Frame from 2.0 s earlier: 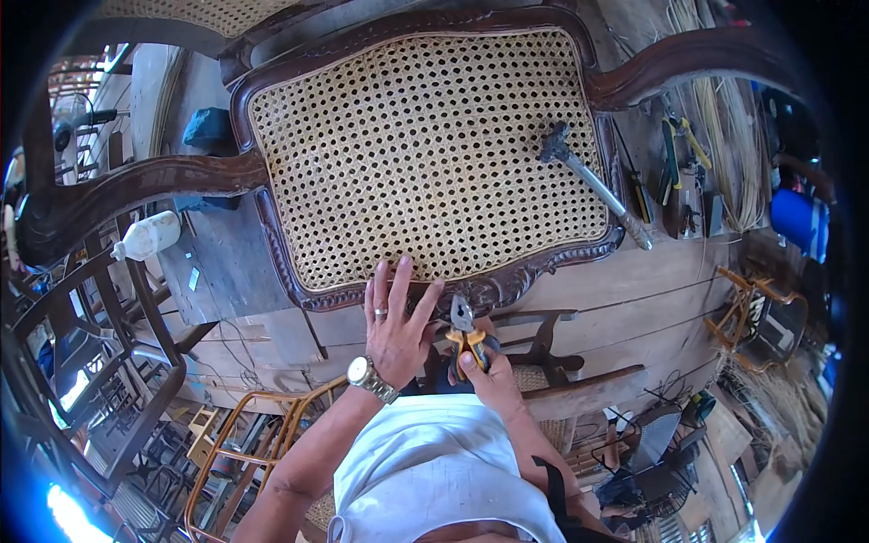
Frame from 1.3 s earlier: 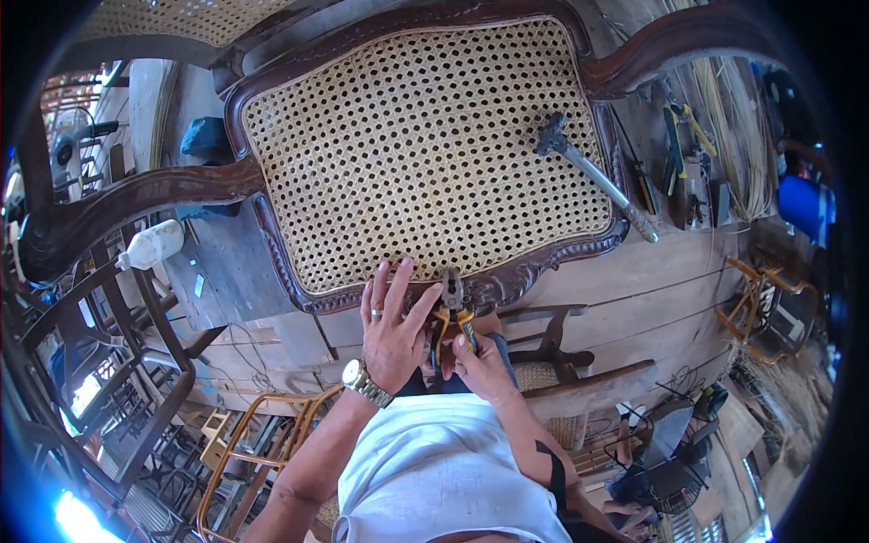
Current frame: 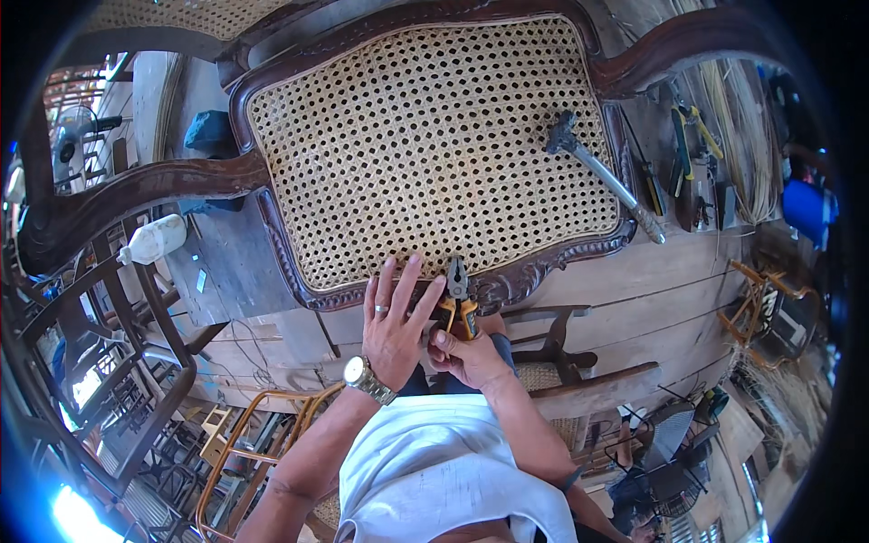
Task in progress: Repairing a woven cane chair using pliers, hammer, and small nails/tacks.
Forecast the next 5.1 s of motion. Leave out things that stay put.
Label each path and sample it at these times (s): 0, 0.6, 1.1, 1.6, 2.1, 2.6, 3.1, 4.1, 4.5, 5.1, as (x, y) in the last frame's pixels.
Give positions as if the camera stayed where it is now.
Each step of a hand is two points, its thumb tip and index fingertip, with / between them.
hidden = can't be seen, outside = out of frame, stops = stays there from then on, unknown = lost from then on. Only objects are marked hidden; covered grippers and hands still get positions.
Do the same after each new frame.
yellow and black pliers: (456, 305) (478, 383) (483, 385) (429, 397) (342, 434) (361, 338) (371, 314) (268, 324) (221, 253) (221, 253)
left hand: (421, 320)/(442, 281) (434, 323)/(455, 279) (447, 334)/(446, 299) (414, 388)/(412, 373) (360, 401)/(355, 387) (294, 323)/(290, 317) (357, 326)/(356, 316) (257, 328)/(254, 323) (227, 240)/(223, 236) (260, 225)/(260, 216)
right hand: (442, 325)/(434, 329) (475, 414)/(477, 411) (484, 413)/(479, 413) (457, 403)/(441, 426) (378, 462)/(351, 468) (378, 347)/(375, 337) (389, 325)/(382, 328) (284, 342)/(297, 332) (302, 344)/(310, 300) (601, 166)/(622, 151)

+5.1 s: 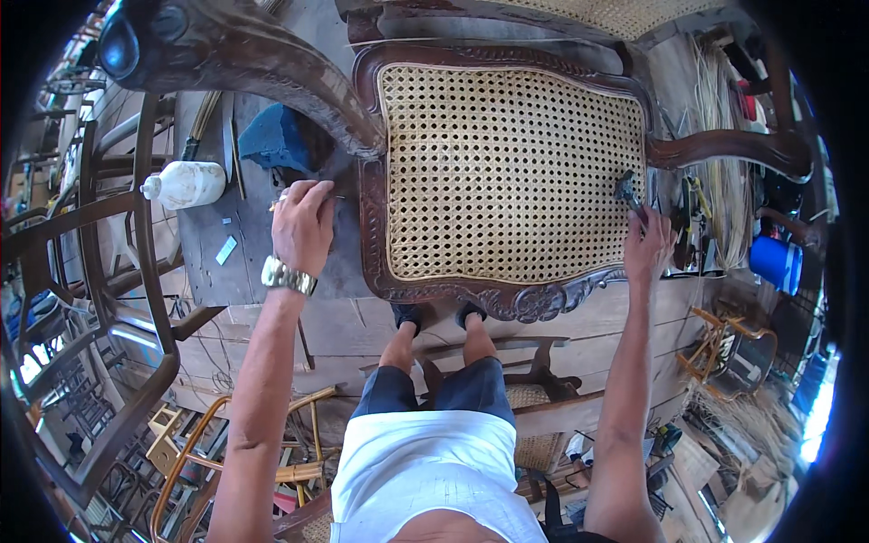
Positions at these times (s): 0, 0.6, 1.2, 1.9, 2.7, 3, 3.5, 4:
metal-handled hammer: (639, 213) (516, 316) (496, 317) (501, 321) (496, 313) (491, 312) (502, 313) (499, 318)
left hand: (331, 199)/(333, 189) (418, 314)/(442, 290) (421, 310)/(448, 290) stops
right hand: (632, 215)/(647, 206) (511, 330)/(514, 318) (490, 328)/(502, 299) (496, 332)/(508, 300) (493, 319)/(501, 290) (489, 323)/(496, 293) (499, 323)/(509, 294) (497, 329)/(506, 300)

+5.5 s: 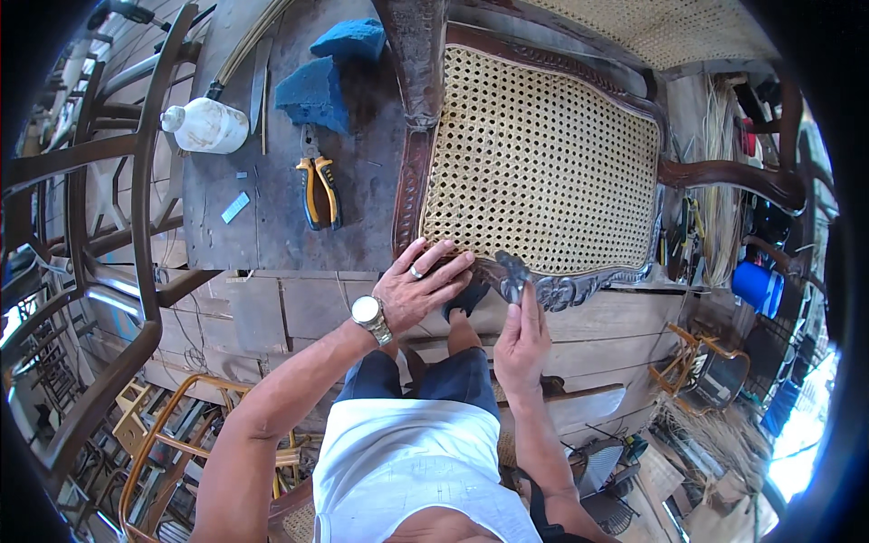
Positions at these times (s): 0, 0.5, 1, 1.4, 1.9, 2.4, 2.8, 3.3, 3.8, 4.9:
metal-handled hammer: (519, 296) (503, 296) (529, 328) (506, 329) (555, 338) (509, 303) (491, 293) (463, 295) (464, 299) (451, 287)
left hand: (439, 294)/(466, 277) (440, 294)/(466, 275) (458, 305)/(480, 270) (452, 319)/(468, 275) (476, 320)/(483, 274) (443, 312)/(427, 267) (431, 312)/(427, 267) (419, 238)/(386, 200) (421, 241)/(393, 205) (420, 242)/(394, 208)
right hand: (509, 306)/(520, 279) (503, 303)/(515, 275) (526, 339)/(538, 318) (503, 345)/(515, 321) (550, 347)/(560, 329) (509, 318)/(519, 289) (490, 306)/(500, 275) (464, 309)/(470, 280) (465, 314)/(476, 285) (455, 304)/(459, 275)

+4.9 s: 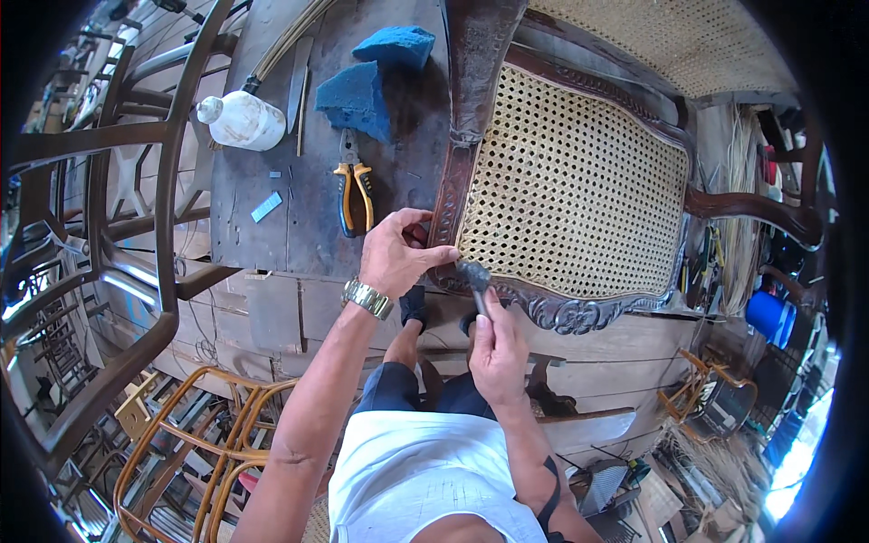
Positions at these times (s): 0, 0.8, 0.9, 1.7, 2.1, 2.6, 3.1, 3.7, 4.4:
metal-handled hammer: (482, 303) (485, 305) (488, 308) (486, 305) (483, 305) (491, 308) (490, 310) (500, 314) (516, 312)
left hand: (453, 255)/(428, 219) (451, 292)/(421, 249) (452, 291)/(421, 249) (449, 291)/(419, 248) (449, 291)/(420, 248) (450, 292)/(422, 250) (449, 290)/(423, 248) (448, 290)/(423, 250) (457, 272)/(426, 236)
right hand: (484, 320)/(491, 291) (485, 322)/(493, 293) (486, 323)/(494, 294) (486, 314)/(494, 285) (485, 317)/(494, 287) (486, 318)/(495, 286) (486, 317)/(495, 289) (489, 318)/(501, 292) (512, 321)/(522, 300)

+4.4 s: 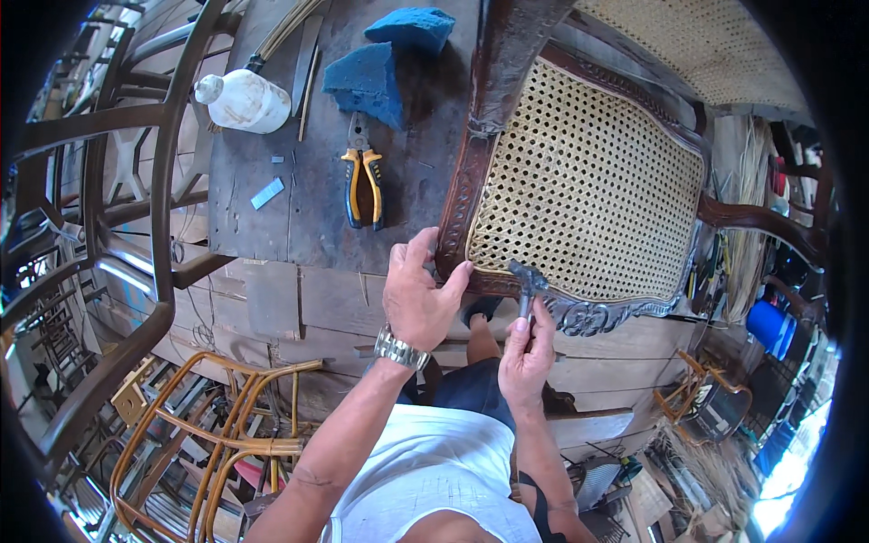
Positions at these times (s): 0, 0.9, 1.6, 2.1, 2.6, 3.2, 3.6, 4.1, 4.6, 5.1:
metal-handled hammer: (524, 311) (520, 289) (516, 292) (515, 295) (530, 295) (535, 340) (547, 324) (540, 252) (533, 245) (534, 258)
left hand: (467, 268)/(436, 230) (450, 287)/(432, 235) (452, 287)/(434, 236) (452, 287)/(433, 238) (463, 280)/(435, 236) (467, 244)/(436, 210) (460, 249)/(434, 215) (466, 222)/(440, 193) (471, 215)/(449, 183) (459, 203)/(446, 185)
right hand: (520, 321)/(532, 299) (519, 300)/(520, 277) (522, 306)/(525, 283) (517, 309)/(519, 285) (527, 310)/(532, 292) (528, 350)/(533, 332) (539, 336)/(547, 315) (531, 269)/(543, 238) (528, 258)/(541, 227) (522, 292)/(535, 259)

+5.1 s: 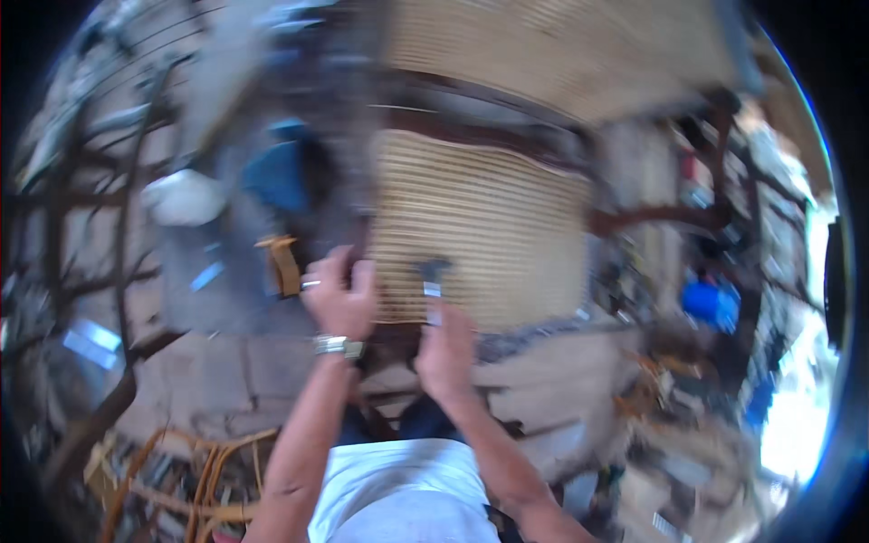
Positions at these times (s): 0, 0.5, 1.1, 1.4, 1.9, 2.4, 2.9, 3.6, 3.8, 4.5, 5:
black and yellow screwdriver: hidden (592, 266) (595, 273) (605, 279) (616, 292) (517, 283) (429, 253) (404, 256) (410, 248) (404, 256) (445, 269)
left hand: (363, 265)/(351, 251) (342, 266)/(328, 254) (320, 266)/(302, 259) (313, 264)/(296, 259) (330, 275)/(319, 262) (372, 263)/(349, 252) (378, 265)/(353, 252) stops
right hand: (431, 333)/(436, 302) (559, 271)/(566, 261) (584, 280)/(592, 274) (594, 284)/(599, 278) (606, 320)/(601, 298) (532, 294)/(527, 264) (440, 262)/(448, 235) (412, 262)/(415, 246) (420, 252)/(423, 238) (414, 263)/(412, 247) (456, 281)/(465, 260)

